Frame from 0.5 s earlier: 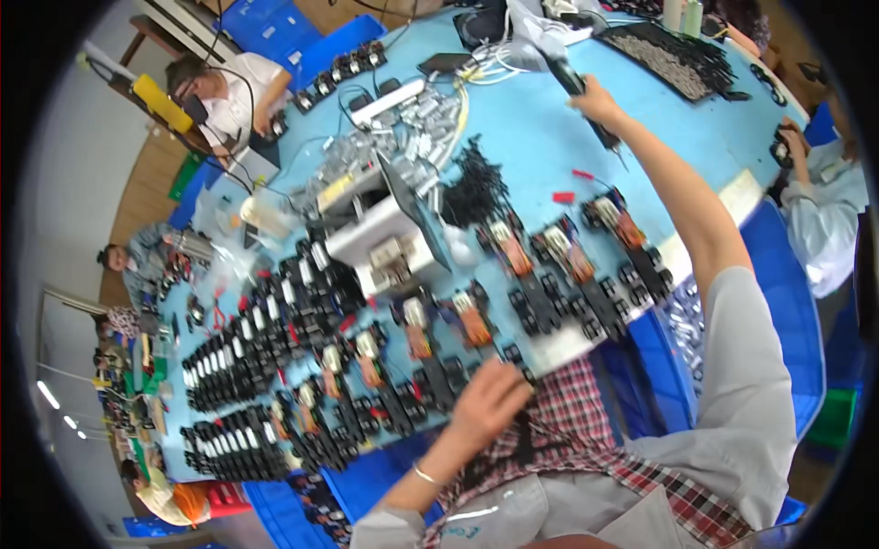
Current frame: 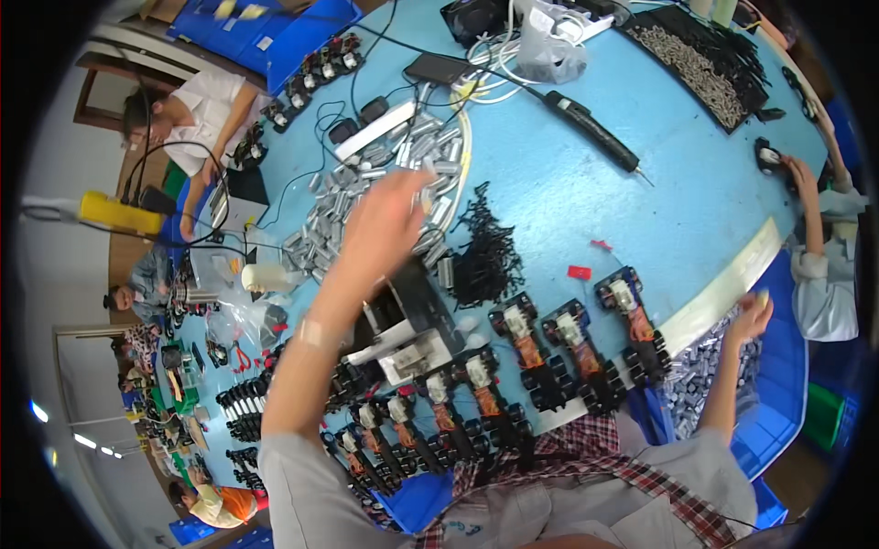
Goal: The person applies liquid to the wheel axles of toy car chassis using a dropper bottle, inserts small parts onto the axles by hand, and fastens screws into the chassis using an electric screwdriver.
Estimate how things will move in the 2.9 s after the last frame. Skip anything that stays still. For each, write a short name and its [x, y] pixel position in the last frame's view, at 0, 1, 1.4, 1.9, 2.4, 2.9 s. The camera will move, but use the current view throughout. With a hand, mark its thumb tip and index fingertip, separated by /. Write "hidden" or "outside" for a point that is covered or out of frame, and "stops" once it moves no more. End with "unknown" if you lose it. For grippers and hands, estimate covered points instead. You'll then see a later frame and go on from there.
black toy truck chassis: [635, 324] [635, 324] [635, 324] [648, 313] stops
small silver plastic part: hidden [588, 323] [593, 321] [614, 303] [615, 309] [611, 321]
small silver plastic part: hidden [657, 300] [627, 301] [648, 291] [650, 292] [644, 299]
left hand: [420, 206]/[428, 176] [594, 325]/[576, 312] [606, 326]/[588, 306] [604, 302]/[597, 289] [628, 310]/[622, 302] [623, 321]/[619, 312]
right hand: [759, 298]/[758, 290] [656, 308]/[644, 291] [628, 305]/[614, 304] [649, 293]/[636, 292] [650, 296]/[635, 297] [645, 303]/[631, 300]

